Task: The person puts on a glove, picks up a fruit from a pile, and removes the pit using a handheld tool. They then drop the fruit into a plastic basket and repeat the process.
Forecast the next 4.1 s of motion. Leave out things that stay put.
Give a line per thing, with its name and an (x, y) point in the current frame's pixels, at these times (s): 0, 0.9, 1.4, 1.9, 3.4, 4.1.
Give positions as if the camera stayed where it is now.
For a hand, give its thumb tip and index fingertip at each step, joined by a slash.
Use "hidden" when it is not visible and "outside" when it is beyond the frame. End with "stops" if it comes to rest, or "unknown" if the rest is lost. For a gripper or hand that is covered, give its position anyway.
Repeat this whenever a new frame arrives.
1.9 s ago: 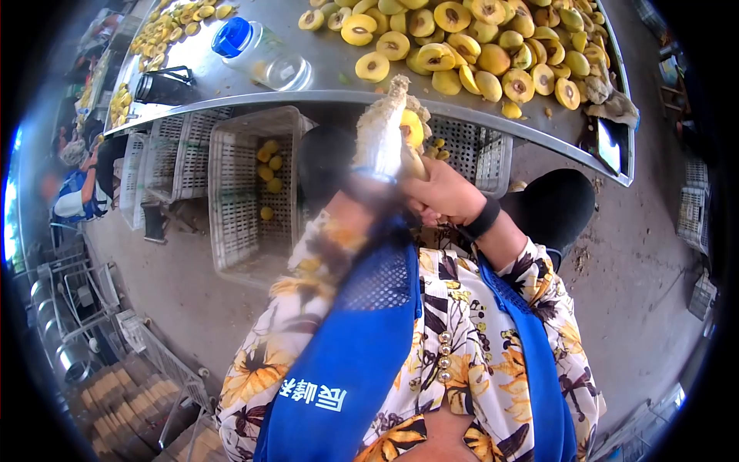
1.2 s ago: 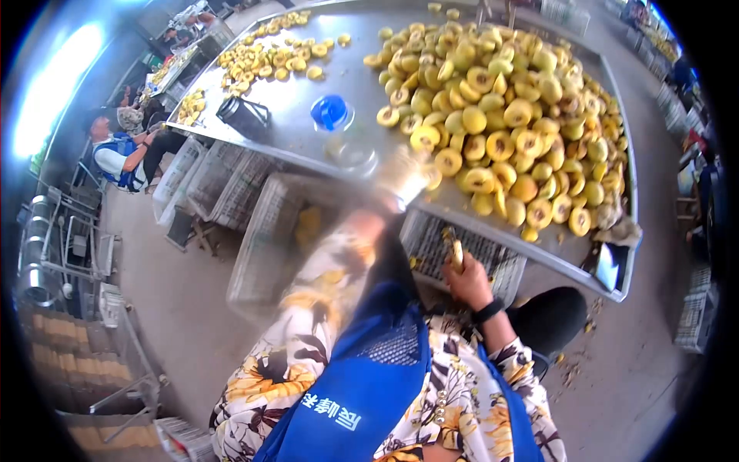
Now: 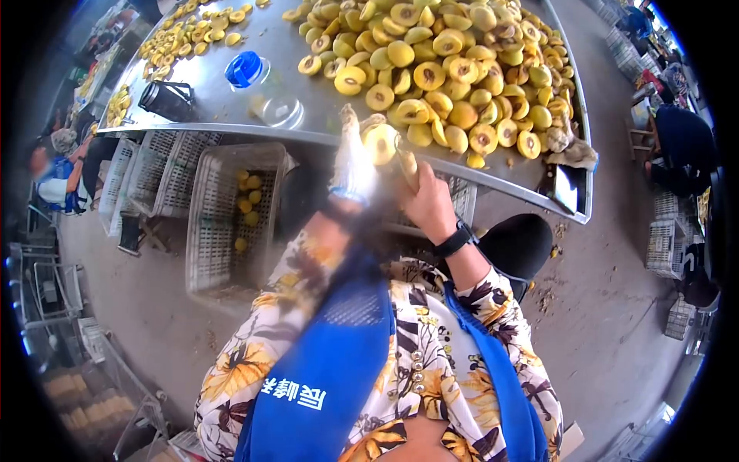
wooden-handled pitting tool: (406, 162) (391, 195) (402, 187) hidden (402, 166) (432, 175)
yellow peach half: (381, 142) (404, 171) (378, 150) (402, 165) (380, 180) (395, 208)
left hand: (347, 113)/(381, 121) (405, 167)/(418, 149) (358, 121)/(387, 135) (382, 137)/(408, 157) (377, 163)/(380, 154) (392, 214)/(399, 211)
right hand: (399, 181)/(414, 171) (391, 221)/(392, 203) (408, 210)/(414, 200) (407, 200)/(406, 169) (388, 183)/(402, 169) (410, 210)/(402, 194)

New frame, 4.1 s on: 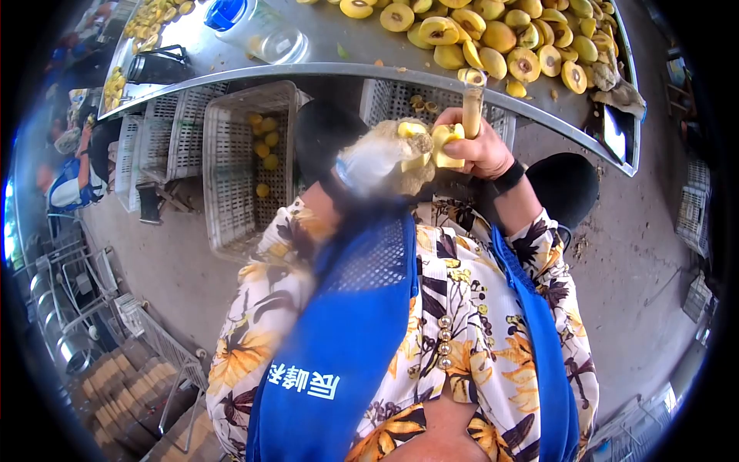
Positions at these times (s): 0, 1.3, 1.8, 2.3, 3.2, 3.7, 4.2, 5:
wooden-handled pitting tool: (471, 104) (435, 119) (482, 113) (442, 91) (429, 113) (420, 126) (423, 132) (421, 124)
yellow peach half: (427, 144) (261, 130) hidden hidden hidden hidden hidden hidden
yellow peach half: (440, 31) (440, 31) (453, 30) (419, 83) (428, 89) (415, 96) (429, 100) hidden
left hand: (424, 152)/(433, 147) (270, 123)/(256, 114) (450, 27)/(456, 17) (407, 68)/(418, 67) (422, 81)/(428, 76) (406, 65)/(419, 72) (423, 65)/(433, 74) (371, 16)/(362, 6)
right hand: (446, 146)/(435, 127) (450, 134)/(452, 126) (476, 121)/(484, 103) (430, 99)/(444, 90) (433, 144)/(444, 135) (413, 149)/(421, 141) (412, 159)/(414, 155) (416, 146)/(429, 138)

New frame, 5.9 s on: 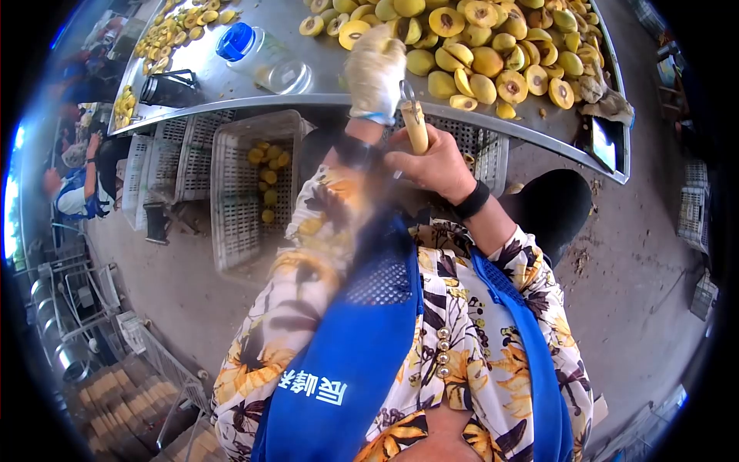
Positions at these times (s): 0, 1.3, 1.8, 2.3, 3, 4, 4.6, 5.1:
wooden-handled pitting tool: (415, 124) (431, 136) (423, 141) (427, 137) (419, 151) (452, 146) (442, 136) (460, 135)
yellow peach half: hidden (407, 117) (415, 119) (423, 112) (418, 126) hidden hidden hidden
left hand: (401, 42)/(390, 28) (385, 96)/(400, 93) (409, 103)/(414, 100) (416, 92)/(420, 93) (408, 89)/(420, 100) (282, 104)/(271, 102) (362, 31)/(347, 30) (401, 57)/(406, 54)
right hand: (387, 159)/(394, 141) (429, 156)/(445, 149) (426, 171)/(436, 163) (421, 165)/(432, 160) (410, 182)/(414, 182) (446, 163)/(449, 158) (434, 150)/(443, 139) (426, 66)/(440, 67)

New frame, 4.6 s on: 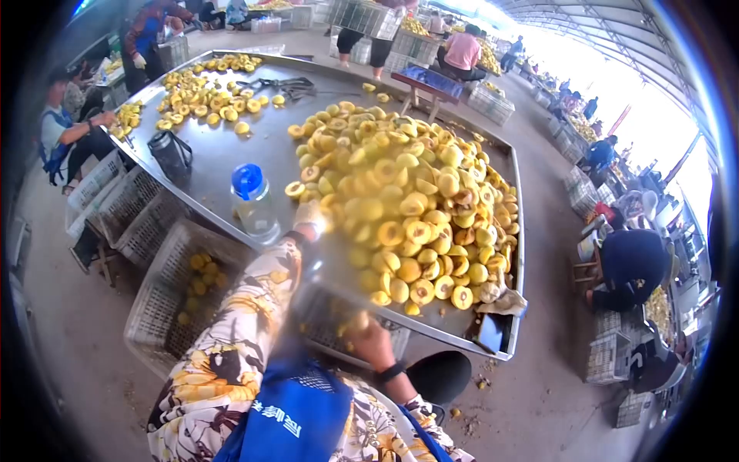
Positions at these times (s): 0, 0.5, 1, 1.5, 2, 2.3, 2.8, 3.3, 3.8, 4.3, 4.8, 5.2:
wooden-handled pitting tool: (360, 320) (373, 322) (386, 323) (398, 324) (388, 277) (383, 284) (370, 301) (358, 308) (355, 306) (373, 295) (359, 304) (354, 306)
yellow peach half: hidden hidden hidden (359, 280) (365, 282) (362, 286) (363, 284) (357, 295) (355, 295) (353, 308) (349, 283) (357, 289)
left hand: (331, 217)/(321, 210) (351, 254)/(355, 252) (367, 263)/(361, 258) (368, 278)/(362, 265) (368, 269)/(368, 264) (357, 269)/(368, 273) (358, 291)/(359, 267) (361, 287)/(363, 275) (360, 283)/(359, 278) (360, 264)/(369, 289) (334, 253)/(348, 261) (351, 273)/(354, 269)
right hand: (352, 328)/(360, 322) (366, 269)/(375, 269) (375, 291)/(382, 290) (387, 331)/(395, 325) (370, 286)/(381, 274) (370, 292)/(379, 279) (363, 311)/(376, 308) (357, 326)/(365, 322) (354, 326)/(362, 321) (360, 305)/(365, 295) (351, 314)/(363, 311) (350, 323)/(360, 319)

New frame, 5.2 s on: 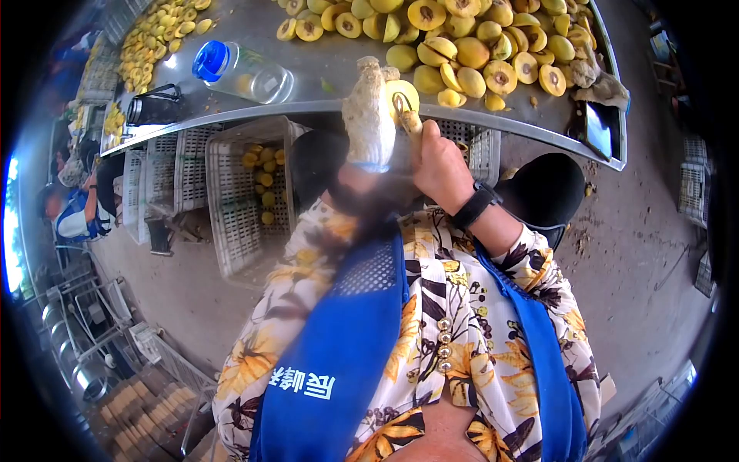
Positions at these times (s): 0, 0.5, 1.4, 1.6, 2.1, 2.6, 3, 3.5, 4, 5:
wooden-handled pitting tool: (411, 124) (415, 131) (407, 141) (414, 143) (422, 156) (436, 128) (421, 111) (415, 123) (414, 137) (424, 168)
yellow peach half: (401, 99) (413, 104) (408, 110) (305, 110) hidden hidden hidden hidden hidden hidden
yellow-green peach half: (402, 58) (402, 58) (402, 58) (402, 58) (404, 55) (375, 59) (390, 86) (410, 98) (414, 106) hidden
left hand: (383, 80)/(389, 73) (414, 93)/(420, 82) (382, 76)/(404, 88) (279, 91)/(306, 93) (409, 66)/(402, 57) (373, 60)/(376, 46) (373, 59)/(385, 56) (399, 69)/(408, 76) (413, 91)/(414, 80) (256, 109)/(248, 115)
right hand: (414, 149)/(426, 139) (415, 159)/(422, 145) (396, 169)/(396, 167) (404, 162)/(410, 162) (419, 177)/(429, 168) (429, 149)/(441, 140) (417, 134)/(433, 124) (417, 154)/(426, 144) (410, 156)/(415, 152) (428, 180)/(426, 167)

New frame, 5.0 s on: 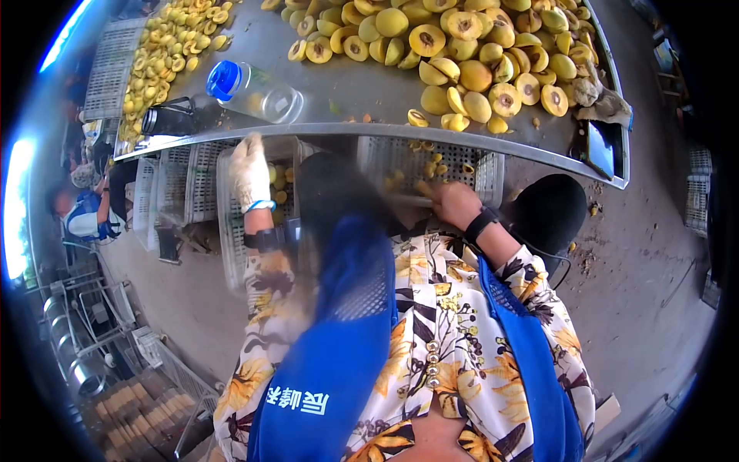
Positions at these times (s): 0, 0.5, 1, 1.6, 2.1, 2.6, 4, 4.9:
wooden-handled pitting tool: (425, 191) (489, 165) (518, 159) (462, 75) (435, 125) (420, 150) (429, 176) (475, 129)
yellow peach half: hidden hidden hidden (433, 79) (420, 106) (427, 122) hidden hidden
left hand: (265, 129)/(258, 135) (500, 107)/(478, 98) (486, 111)/(486, 104) (405, 58)/(426, 60) (390, 78)/(410, 83) (427, 84)/(418, 110) (292, 112)/(284, 121) (444, 108)/(439, 106)
right hand: (429, 202)/(427, 190) (476, 180)/(486, 178) (502, 167)/(510, 159) (441, 86)/(442, 93) (431, 148)/(449, 140) (419, 178)/(429, 165) (430, 197)/(434, 184) (456, 147)/(474, 133)

